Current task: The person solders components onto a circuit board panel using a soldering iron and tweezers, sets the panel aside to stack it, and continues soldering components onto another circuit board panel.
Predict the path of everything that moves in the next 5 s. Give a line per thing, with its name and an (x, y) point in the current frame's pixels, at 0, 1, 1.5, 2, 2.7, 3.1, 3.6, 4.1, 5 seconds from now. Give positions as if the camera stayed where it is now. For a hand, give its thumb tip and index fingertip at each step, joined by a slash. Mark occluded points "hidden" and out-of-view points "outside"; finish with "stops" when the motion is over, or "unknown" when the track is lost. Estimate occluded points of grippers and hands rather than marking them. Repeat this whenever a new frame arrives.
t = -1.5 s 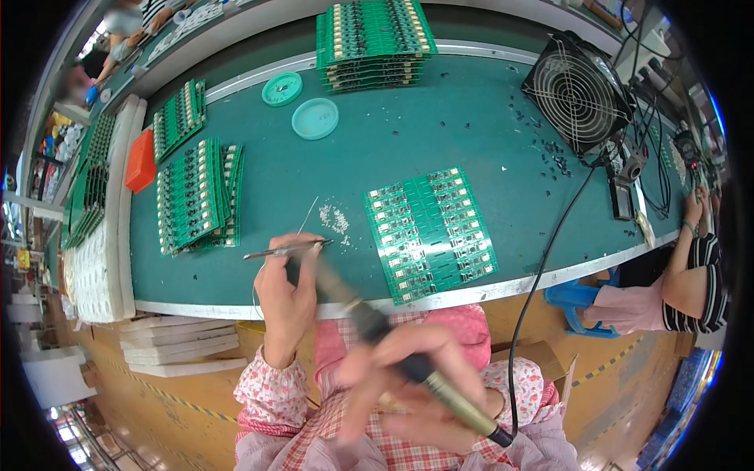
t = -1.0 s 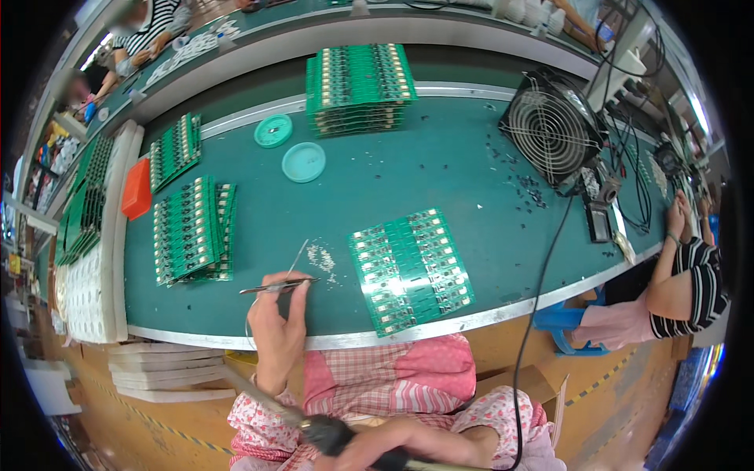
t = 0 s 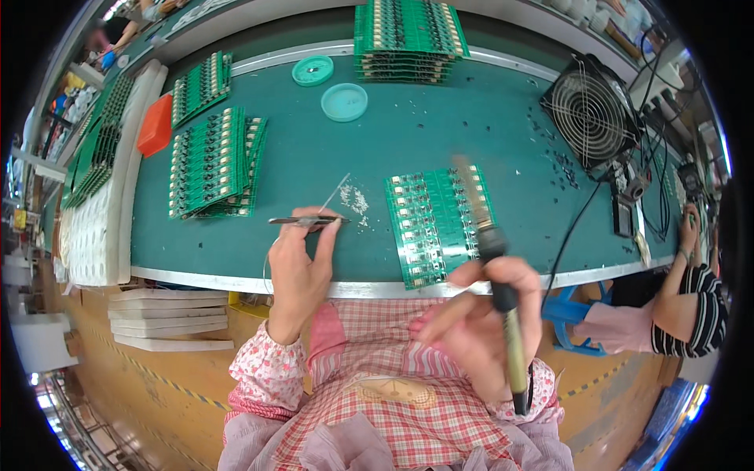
soldering iron: (501, 283) (524, 261) (524, 265) (517, 289) (507, 285) (494, 282) (480, 286) (475, 295) (476, 260)
metal tweezers: (306, 220) (367, 260) (365, 262) (368, 263) (370, 263) (373, 263) (374, 263) (374, 262) (368, 254)
thin solder wire: (320, 210) (332, 271) (331, 273) (334, 272) (335, 273) (338, 270) (338, 271) (338, 270) (339, 260)
left hand: (331, 225)/(329, 218) (383, 258)/(388, 252) (386, 258)/(390, 249) (387, 258)/(392, 248) (388, 259)/(393, 248) (389, 260)/(394, 248) (390, 260)/(394, 247) (392, 260)/(394, 246) (384, 258)/(387, 250)
right hand: (437, 339)/(484, 261) (508, 255)/(520, 242) (508, 258)/(518, 245) (522, 304)/(521, 278) (506, 305)/(506, 276) (496, 285)/(494, 272) (465, 279)/(470, 274) (449, 290)/(459, 283) (443, 283)/(464, 242)

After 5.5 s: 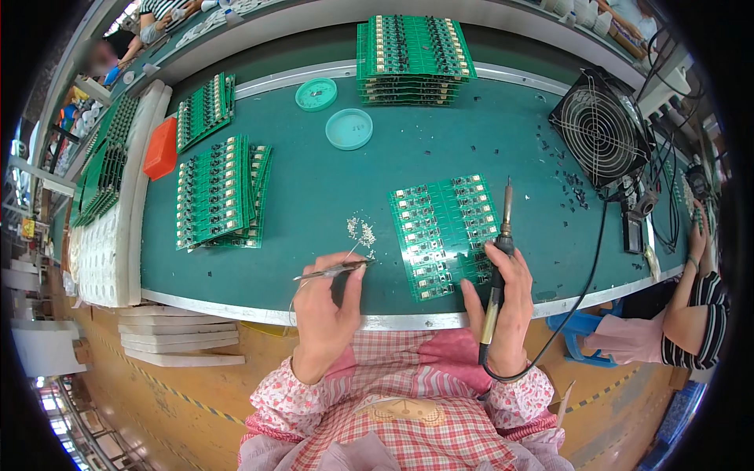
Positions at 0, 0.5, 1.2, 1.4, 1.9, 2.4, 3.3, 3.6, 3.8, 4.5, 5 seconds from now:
soldering iron: (500, 271) (498, 270) (502, 275) (501, 275) (500, 281) (510, 322) (499, 318) (490, 314) (486, 313) (488, 320) (507, 308)
metal tweezers: (331, 271) (336, 270) (373, 276) stops
thin solder wire: (344, 259) (346, 260) (347, 281) stops
left hand: (352, 270)/(353, 262) (357, 271)/(358, 262) (393, 277)/(398, 269) (396, 278)/(399, 267) stops
right hand: (466, 284)/(490, 248) (467, 283)/(490, 250) (469, 285)/(494, 256) (467, 286)/(492, 257) (469, 289)/(491, 262) (492, 322)/(503, 306) (479, 316)/(487, 305) (466, 309)/(471, 300) (461, 308)/(466, 298) (462, 313)/(465, 305) (487, 299)/(490, 288)

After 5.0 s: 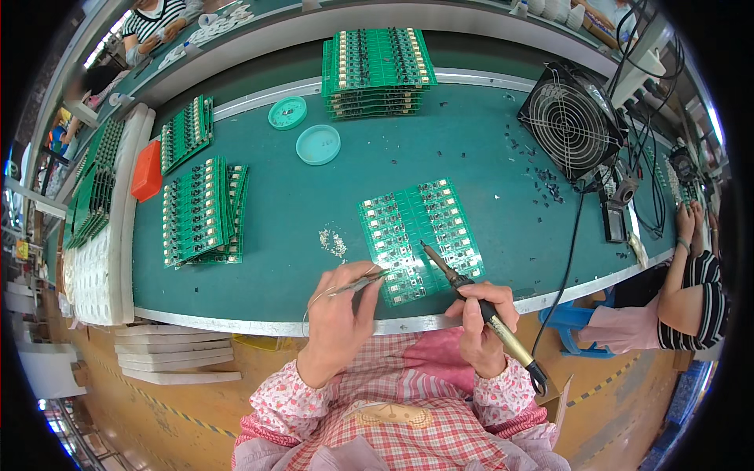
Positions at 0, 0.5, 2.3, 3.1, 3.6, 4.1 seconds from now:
soldering iron: (483, 307) (484, 304) (483, 308) (484, 307) (490, 324) (485, 323)
metal tweezers: (355, 284) (314, 280) (354, 293) (357, 292) stops
thin solder wire: (323, 293) (321, 269) (325, 299) stops
left hand: (373, 283)/(374, 274) (336, 279)/(336, 270) (375, 293)/(378, 286) stops
right hand: (461, 300)/(464, 290) (467, 300)/(468, 292) (465, 302)/(467, 291) (464, 303)/(467, 293) (477, 328)/(479, 313) (471, 329)/(473, 313)

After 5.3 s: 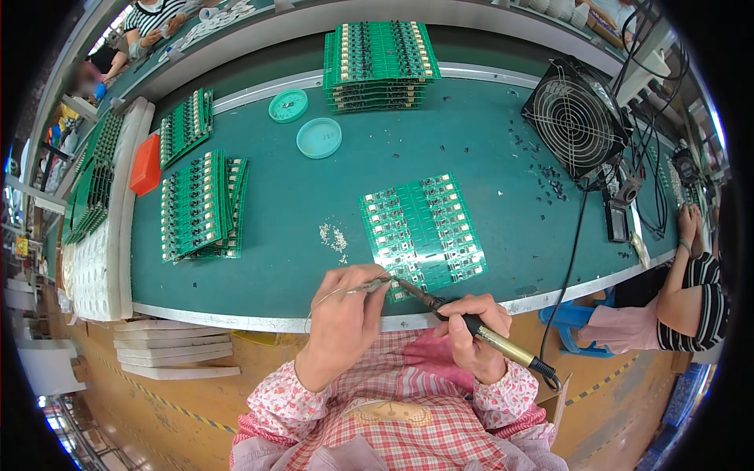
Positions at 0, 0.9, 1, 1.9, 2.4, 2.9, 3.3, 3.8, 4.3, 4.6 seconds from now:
soldering iron: (467, 321) (452, 279) (451, 274) (464, 275) (466, 278) (464, 278) (492, 316) (485, 330) (480, 328) (477, 324)
metal tweezers: (365, 287) (343, 288) (323, 283) (318, 278) (352, 292) (352, 293) (354, 293) stops
thin solder wire: (330, 294) (319, 294) (338, 266) (329, 268) (326, 299) stops
left hand: (381, 288)/(381, 282) (363, 286)/(366, 278) (346, 282)/(348, 274) (338, 279)/(340, 269) (373, 290)/(375, 282) stops
right hand: (442, 318)/(445, 310) (426, 295)/(436, 257) (424, 292)/(435, 253) (436, 285)/(450, 255) (437, 288)/(452, 257) (436, 289)/(453, 259) (463, 311)/(473, 294) (469, 337)/(470, 319) (462, 336)/(464, 320) (462, 324)/(461, 315)

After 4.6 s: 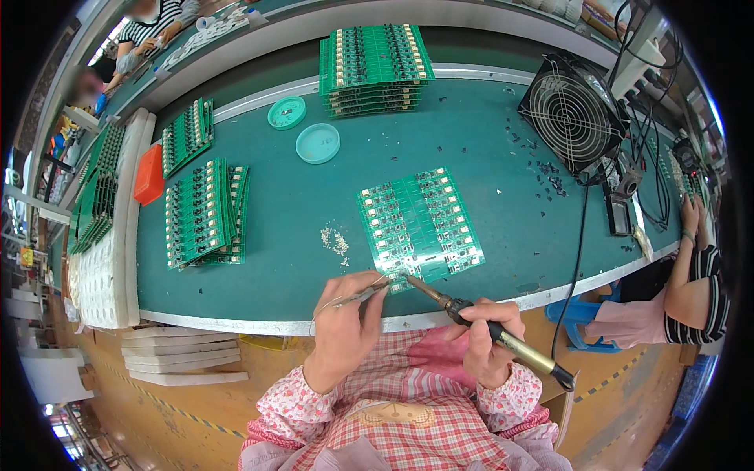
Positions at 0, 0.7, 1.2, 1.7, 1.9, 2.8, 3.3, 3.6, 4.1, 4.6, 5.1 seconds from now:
soldering iron: (478, 323) (467, 318) (457, 335) (475, 341) (462, 292) (467, 263) (473, 267) (475, 271) (476, 288) (475, 290) (487, 326)
metal tweezers: (362, 294) (361, 295) (363, 296) (364, 296) (363, 296) (317, 277) (313, 279) (316, 280) (358, 299) stops
thin solder wire: (331, 301) (331, 303) (331, 303) (331, 303) (331, 302) (324, 268) (321, 271) (324, 270) (330, 307) stops
left hand: (377, 292)/(380, 280) (378, 294)/(380, 283) (380, 294)/(382, 281) (381, 293)/(383, 280) (380, 293)/(381, 283) (335, 277)/(334, 267) (334, 276)/(334, 268) (336, 279)/(336, 270) (379, 298)/(378, 285) stops
right hand: (463, 323)/(462, 314) (446, 316)/(448, 309) (426, 329)/(434, 316) (446, 325)/(452, 314) (436, 302)/(445, 269) (435, 281)/(456, 241) (439, 283)/(460, 246) (445, 283)/(464, 251) (455, 285)/(465, 267) (454, 287)/(465, 267) (470, 324)/(480, 309)

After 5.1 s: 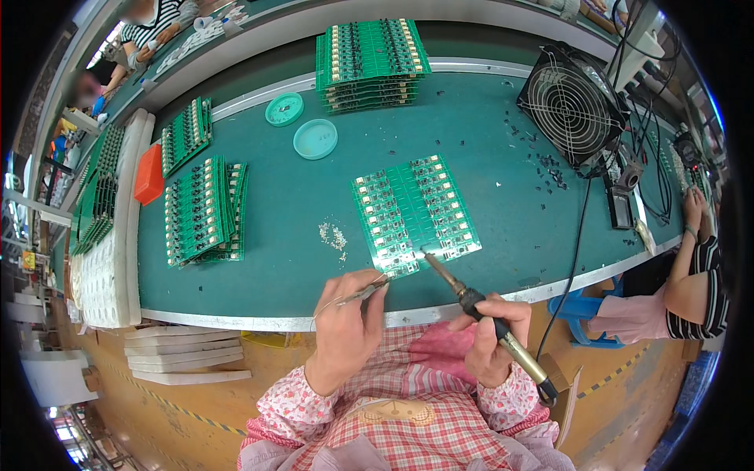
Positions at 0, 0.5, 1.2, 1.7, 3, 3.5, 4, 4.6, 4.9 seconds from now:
soldering iron: (488, 320) (478, 330) (468, 330) (457, 337) (473, 334) (497, 254) (511, 237) (498, 233) (411, 222)
metal tweezers: (363, 293) (363, 292) (364, 291) (366, 291) (352, 298) (340, 297) (351, 294) (278, 279) (242, 265)
green circuit board panel: (416, 217) (416, 217) (416, 217) (416, 217) (416, 217) (416, 217) (415, 208) (356, 214) (282, 224)
left hand: (378, 291)/(380, 279) (377, 290)/(378, 278) (378, 292)/(380, 279) (380, 290)/(381, 279) (374, 297)/(373, 281) (363, 295)/(364, 283) (375, 295)/(373, 283) (304, 291)/(302, 274) (268, 278)/(264, 263)
right hand: (470, 319)/(480, 303) (459, 338)/(469, 321) (447, 326)/(453, 318) (437, 331)/(442, 323) (453, 332)/(459, 323) (482, 264)/(491, 237) (477, 239)/(504, 211) (464, 228)/(491, 192) (371, 232)/(391, 189)

